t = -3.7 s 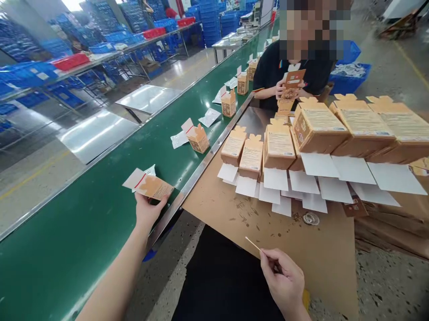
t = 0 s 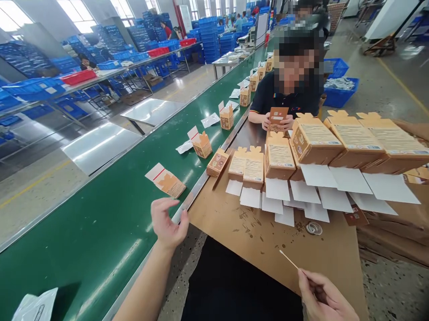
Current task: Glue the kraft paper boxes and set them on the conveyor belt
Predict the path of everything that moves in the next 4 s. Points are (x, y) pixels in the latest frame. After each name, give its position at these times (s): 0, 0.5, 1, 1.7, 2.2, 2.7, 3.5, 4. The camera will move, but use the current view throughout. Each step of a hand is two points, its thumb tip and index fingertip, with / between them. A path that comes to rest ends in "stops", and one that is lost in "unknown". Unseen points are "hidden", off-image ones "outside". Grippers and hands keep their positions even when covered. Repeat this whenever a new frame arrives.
cotton swab glue applicator: (290, 259) (329, 250) (322, 232) (250, 240) (265, 251) (267, 261) (270, 256) (310, 260)
kraft paper box: (217, 164) (219, 166) (206, 218) (231, 211) (235, 220) (202, 211) (166, 180) (205, 156)
left hand: (182, 204)/(171, 199) (221, 169)/(213, 170) (207, 231)/(212, 206) (235, 221)/(221, 206) (241, 234)/(222, 217) (209, 216)/(190, 205) (179, 187)/(160, 182) (219, 156)/(218, 161)
right hand: (296, 272)/(297, 276) (340, 261)/(335, 265) (326, 233)/(326, 244) (255, 243)/(251, 252) (275, 256)/(270, 265) (277, 266)/(273, 278) (279, 265)/(276, 273) (321, 274)/(319, 278)

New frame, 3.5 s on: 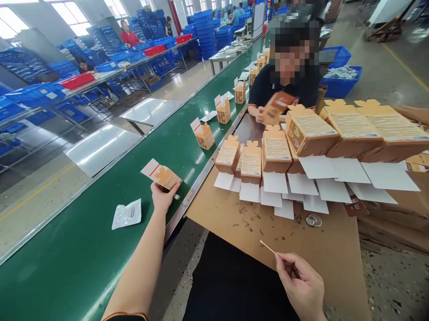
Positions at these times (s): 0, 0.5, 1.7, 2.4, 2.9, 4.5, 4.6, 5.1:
cotton swab glue applicator: (269, 248) (309, 251) (242, 240) (259, 254) (257, 256) (335, 235) (331, 231) (279, 235)
kraft paper box: (164, 177) (222, 121) stops
kraft paper box: (229, 154) (228, 155) (224, 203) (228, 225) (164, 197) (202, 156) stops
kraft paper box: hidden hidden (250, 143) (250, 143) (250, 143) (239, 143) (228, 149) (220, 203)
left hand: (179, 184)/(161, 180) (217, 152)/(216, 157) (229, 216)/(221, 203) (237, 236)/(222, 217) (184, 205)/(163, 197) (236, 151)/(231, 142) (227, 158)/(223, 148) (228, 216)/(215, 199)
right hand: (277, 256)/(276, 265) (319, 264)/(318, 268) (246, 240)/(242, 250) (266, 258)/(264, 270) (267, 263)/(265, 274) (345, 244)/(338, 249) (337, 233)/(332, 241) (289, 239)/(285, 246)

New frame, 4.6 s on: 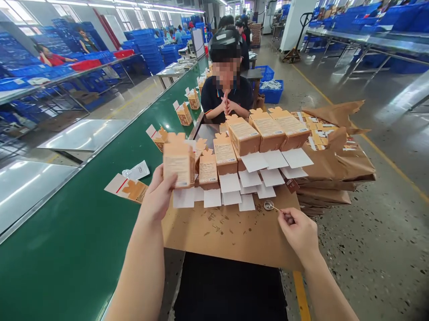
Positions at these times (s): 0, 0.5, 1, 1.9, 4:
cotton swab glue applicator: (277, 210) (241, 228) (216, 238) (231, 248) (277, 225)
kraft paper box: (178, 163) (184, 217) (184, 219) (129, 229) (150, 164)
kraft paper box: hidden (194, 155) (194, 155) (194, 155) (180, 155)
left hand: (176, 172)/(174, 163) (193, 228)/(179, 216) (197, 234)/(186, 222) (158, 230)/(143, 226) (182, 159)/(180, 165)
right hand: (279, 210)/(280, 217) (248, 229)/(248, 236) (222, 238)/(220, 247) (238, 251)/(238, 258) (285, 232)/(282, 236)

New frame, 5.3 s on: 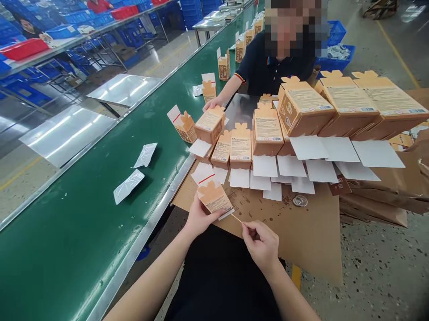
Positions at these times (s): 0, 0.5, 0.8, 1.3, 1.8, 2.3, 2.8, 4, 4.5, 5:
cotton swab glue applicator: (237, 219) (243, 239) (252, 235) (276, 229) (315, 209) (281, 220) (241, 220) (251, 232) (283, 237) (313, 215)
kraft paper box: (214, 196) (219, 205) (144, 185) (208, 92) stops
kraft paper box: (210, 125) (210, 125) (210, 125) (210, 125) (210, 156) (210, 193) (214, 194) (135, 182) (178, 121) (178, 121)
left hand: (225, 210)/(212, 194) (230, 218)/(218, 202) (166, 190)/(141, 186) (155, 173)/(150, 167) unknown
right hand: (246, 224)/(242, 231) (253, 245)/(251, 254) (260, 243)/(259, 250) (281, 240)/(282, 245) (321, 214)/(316, 219) (287, 225)/(284, 228) (247, 223)/(243, 232) (258, 239)/(257, 245) (288, 247)/(288, 250) (323, 223)/(317, 226)

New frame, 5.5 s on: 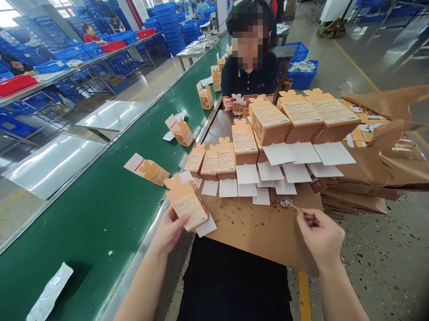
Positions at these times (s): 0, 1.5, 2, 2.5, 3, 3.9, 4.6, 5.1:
cotton swab glue applicator: (294, 206) (251, 244) (246, 239) (267, 240) (306, 229) (271, 221) (229, 228) (230, 250)
kraft paper box: (188, 203) (134, 201) (135, 191) (167, 142) stops
kraft paper box: (195, 159) (195, 159) (195, 159) (195, 159) (187, 163) (203, 202) (203, 208) (204, 213)
left hand: (190, 212)/(188, 199) (158, 202)/(140, 197) (155, 199)/(137, 192) (146, 195)/(128, 192) (193, 165)/(187, 167) (211, 210)/(201, 198) (213, 218)/(201, 204) (218, 221)/(204, 206)
right hand: (293, 210)/(294, 216) (258, 249)/(257, 255) (253, 244)/(254, 249) (274, 249)/(274, 251) (316, 238)/(314, 240) (277, 227)/(275, 231) (237, 231)/(234, 240) (239, 252)/(238, 263)

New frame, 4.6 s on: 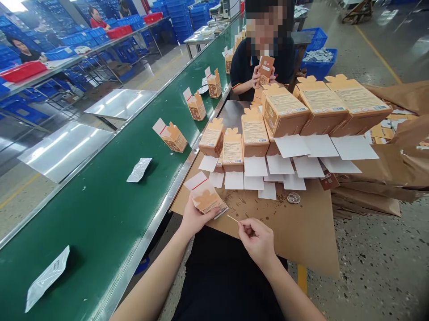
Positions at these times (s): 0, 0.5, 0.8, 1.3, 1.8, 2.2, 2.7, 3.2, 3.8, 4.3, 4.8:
cotton swab glue applicator: (234, 219) (235, 241) (239, 240) (244, 239) (252, 232) (267, 236) (278, 238) (284, 232) (300, 202) (233, 223) (243, 229)
kraft paper box: (209, 198) (210, 202) (211, 206) (121, 196) (110, 166) stops
kraft paper box: (212, 137) (212, 137) (212, 137) (212, 137) (212, 137) (212, 137) (212, 137) (211, 140) (197, 197) (204, 194) (211, 206)
left hand: (218, 209)/(206, 195) (223, 212)/(209, 197) (222, 211)/(210, 198) (161, 193)/(142, 189) (143, 189)/(120, 188) (162, 130)/(160, 127) (201, 150)/(194, 149) (212, 141)/(207, 145) (204, 206)/(199, 192) (212, 204)/(204, 190) (222, 221)/(209, 204)
right hand: (242, 222)/(239, 231) (244, 243)/(242, 253) (246, 245)/(245, 254) (252, 245)/(252, 250) (258, 239)/(259, 245) (272, 247)/(274, 248) (286, 250)/(286, 251) (295, 243)/(292, 245) (301, 201)/(302, 211) (240, 227)/(237, 235) (251, 233)/(248, 241)

